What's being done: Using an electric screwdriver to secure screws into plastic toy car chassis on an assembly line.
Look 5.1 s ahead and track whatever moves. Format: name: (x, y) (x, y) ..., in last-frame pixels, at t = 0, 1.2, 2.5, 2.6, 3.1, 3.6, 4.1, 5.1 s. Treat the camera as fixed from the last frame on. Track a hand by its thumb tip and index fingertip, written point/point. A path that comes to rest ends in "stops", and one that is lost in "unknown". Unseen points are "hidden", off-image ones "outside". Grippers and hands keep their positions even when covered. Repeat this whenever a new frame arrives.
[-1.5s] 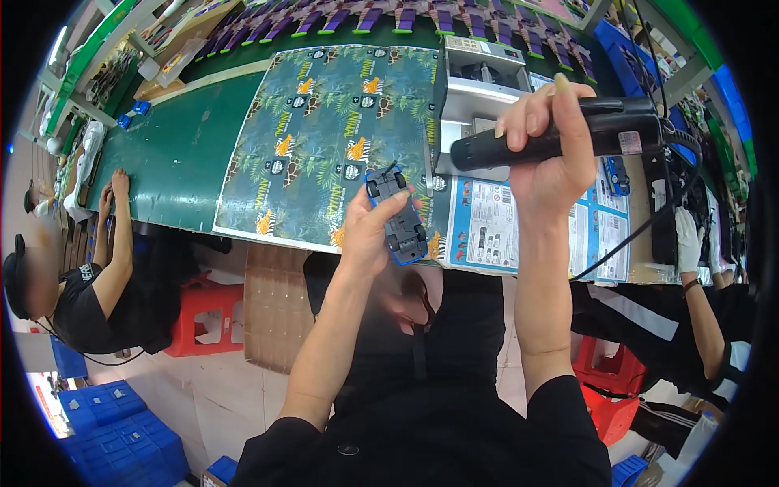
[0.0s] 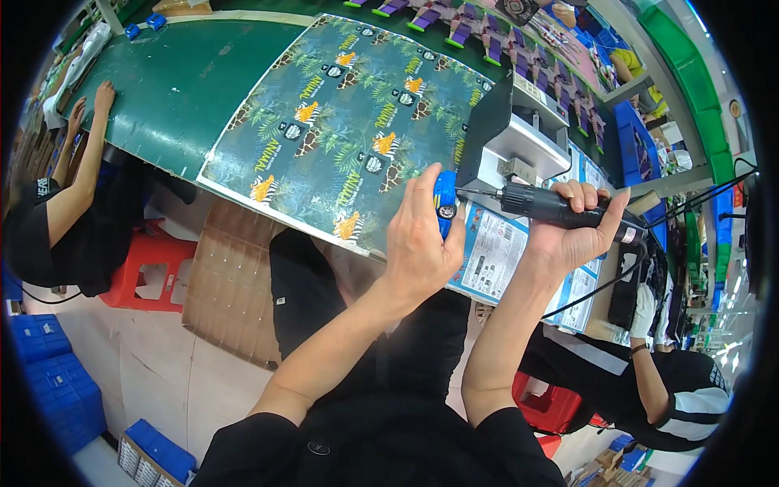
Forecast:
black electric screwdriver: (566, 209) (613, 259) (592, 162) (594, 165) (562, 267) (539, 277) (544, 273) (565, 259)
blue toy car: (444, 205) (455, 268) (396, 222) (399, 222) (409, 221) (415, 226) (414, 221) (187, 77)
left hand: (453, 212)/(435, 168) (479, 260)/(478, 220) (421, 227)/(423, 192) (421, 227)/(423, 191) (428, 224)/(424, 195) (431, 227)/(432, 203) (430, 211)/(432, 199) (237, 125)/(199, 86)
right hand: (628, 200)/(609, 199) (643, 254)/(634, 244) (567, 132)/(576, 146) (567, 136)/(574, 150) (553, 250)/(554, 236) (497, 286)/(512, 261) (521, 290)/(518, 258) (555, 237)/(559, 240)

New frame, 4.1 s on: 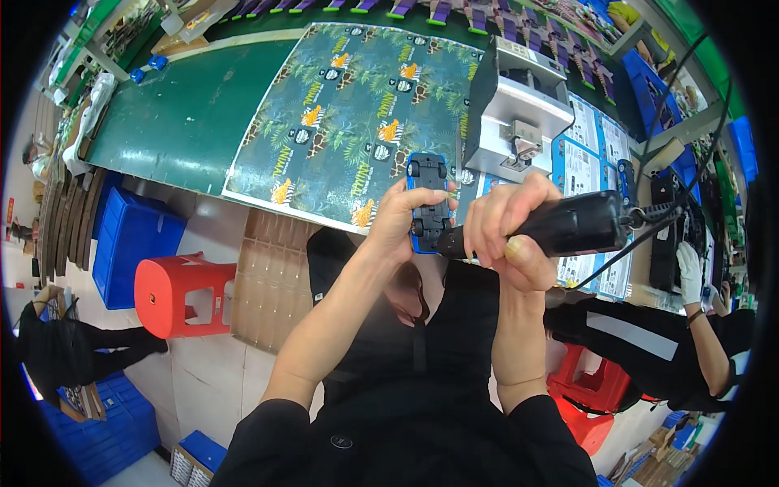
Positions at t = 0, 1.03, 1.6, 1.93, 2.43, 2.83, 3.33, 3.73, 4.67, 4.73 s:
black electric screwdriver: (542, 229) (587, 219) (577, 217) (620, 294) (641, 308) (627, 247) (627, 175) (625, 146) (561, 178) (553, 175)
blue toy car: (430, 203) (201, 107) (117, 111) stops
blue toy car: (626, 179) (626, 179) (626, 179) (626, 179) (638, 197) (425, 179) (442, 202) (433, 209) stops
left hand: (438, 190)/(441, 179) (251, 142)/(208, 114) (328, 133)/(320, 106) (631, 191)/(621, 163) (641, 192)/(629, 161) (423, 129)/(432, 136) (444, 161)/(442, 168) (444, 176)/(448, 178) stops
right hand: (515, 248)/(514, 218) (572, 198)/(578, 200) (559, 207)/(574, 204) (586, 289)/(598, 285) (631, 299)/(637, 294) (652, 223)/(648, 222) (660, 158)/(656, 157) (600, 103)/(611, 111) (536, 139)/(551, 135) (527, 136)/(543, 133)

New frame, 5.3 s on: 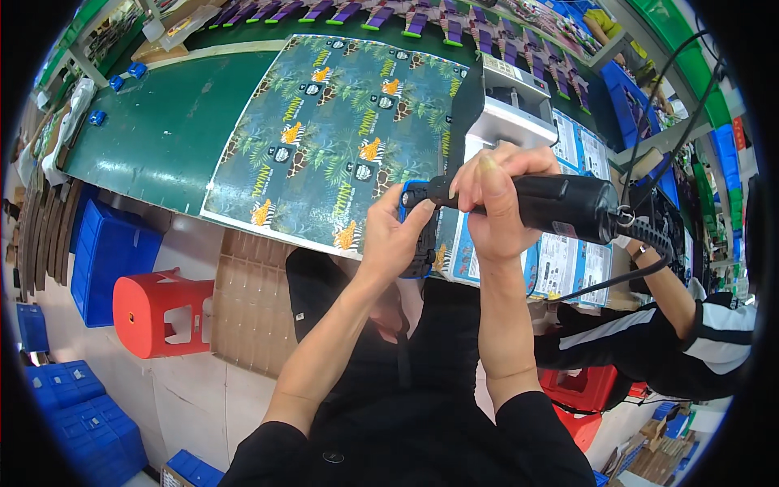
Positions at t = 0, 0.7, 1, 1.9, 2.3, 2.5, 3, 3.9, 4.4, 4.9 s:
black electric screwdriver: (526, 201) (614, 181) (580, 136) (547, 236) (537, 238) (514, 236) (511, 242) (556, 236) (555, 244) (550, 246)
blue toy car: (417, 230) (390, 204) (390, 207) (407, 207) (440, 199) (418, 200) (413, 204) (163, 115) (159, 113) (248, 132)
left hand: (432, 205)/(432, 197) (401, 192)/(393, 170) (408, 203)/(393, 167) (421, 202)/(407, 172) (454, 199)/(436, 161) (430, 197)/(412, 161) (430, 183)/(424, 176) (216, 148)/(182, 138) (199, 131)/(156, 113) (278, 159)/(247, 112)
right hand: (479, 167)/(505, 171) (605, 139)/(608, 147) (537, 100)/(545, 125) (539, 218)/(533, 214) (548, 227)/(543, 226) (524, 219)/(519, 218) (523, 228)/(513, 220) (546, 214)/(548, 216) (537, 222)/(547, 224) (519, 228)/(541, 223)

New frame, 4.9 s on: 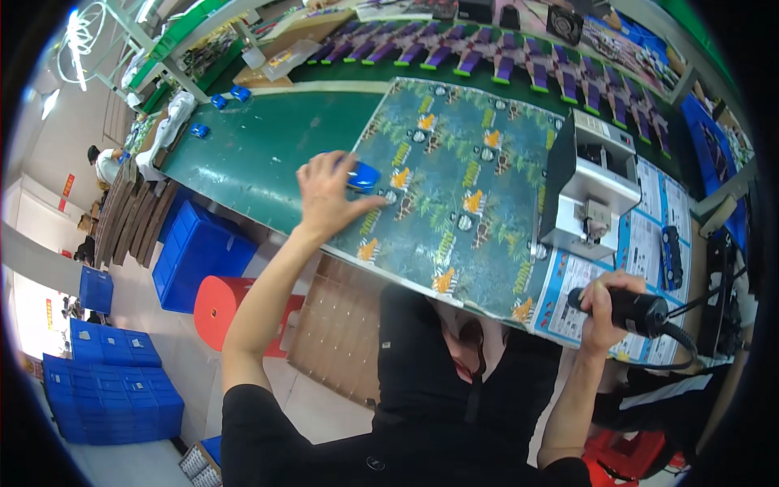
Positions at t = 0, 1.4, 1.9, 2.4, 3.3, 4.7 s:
black electric screwdriver: (618, 307) (643, 278) stops
blue toy car: (354, 174) (473, 261) (476, 267) (461, 262) (464, 262) (469, 264)
left hand: (382, 202)/(354, 156) (434, 216)/(493, 247) (431, 225)/(488, 244) (417, 222)/(477, 243) (419, 226)/(478, 243) (427, 233)/(482, 246)
right hand: (594, 288)/(613, 284) (581, 320)/(624, 318) (464, 298)/(513, 255) (486, 293)/(503, 275) (487, 289)/(499, 282) (493, 283)/(499, 282)

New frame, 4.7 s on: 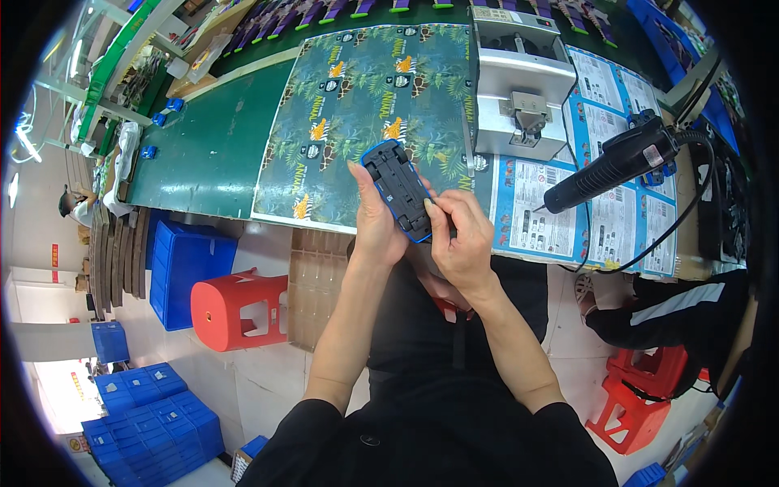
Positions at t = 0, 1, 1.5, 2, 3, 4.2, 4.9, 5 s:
left hand: (344, 170)/(411, 169) (327, 174)/(400, 164) (336, 172)/(407, 170) (336, 170)/(407, 172) (330, 171)/(400, 173) (331, 170)/(401, 173) stops
right hand: (433, 206)/(439, 203) (446, 232)/(431, 204) (453, 242)/(438, 222) (457, 242)/(447, 216) (453, 239)/(444, 216) (451, 240)/(436, 221) stops

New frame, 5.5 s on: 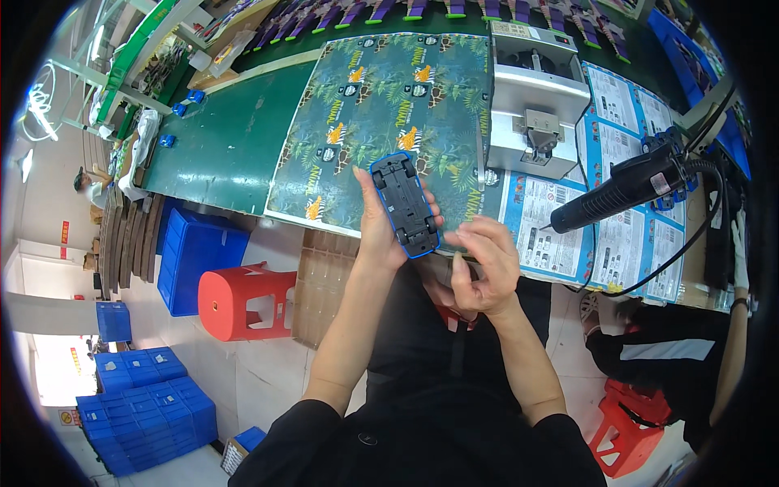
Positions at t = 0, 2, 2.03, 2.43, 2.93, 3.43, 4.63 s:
black electric screwdriver: (618, 194) (618, 194) (618, 194) (618, 194) (618, 194) (618, 194) (605, 145)
blue toy car: (405, 206) (246, 140) (240, 142) (369, 143) (220, 130) (157, 140) hidden
left hand: (354, 174)/(420, 185) (265, 132)/(265, 124) (240, 136)/(240, 129) (467, 153)/(447, 118) (231, 141)/(210, 150) (250, 144)/(232, 147) (626, 58)/(616, 38)
right hand: (461, 258)/(455, 234) (488, 242)/(493, 214) (483, 242)/(487, 213) (489, 242)/(492, 213) (484, 242)/(484, 217) (478, 247)/(476, 223) (579, 149)/(591, 131)

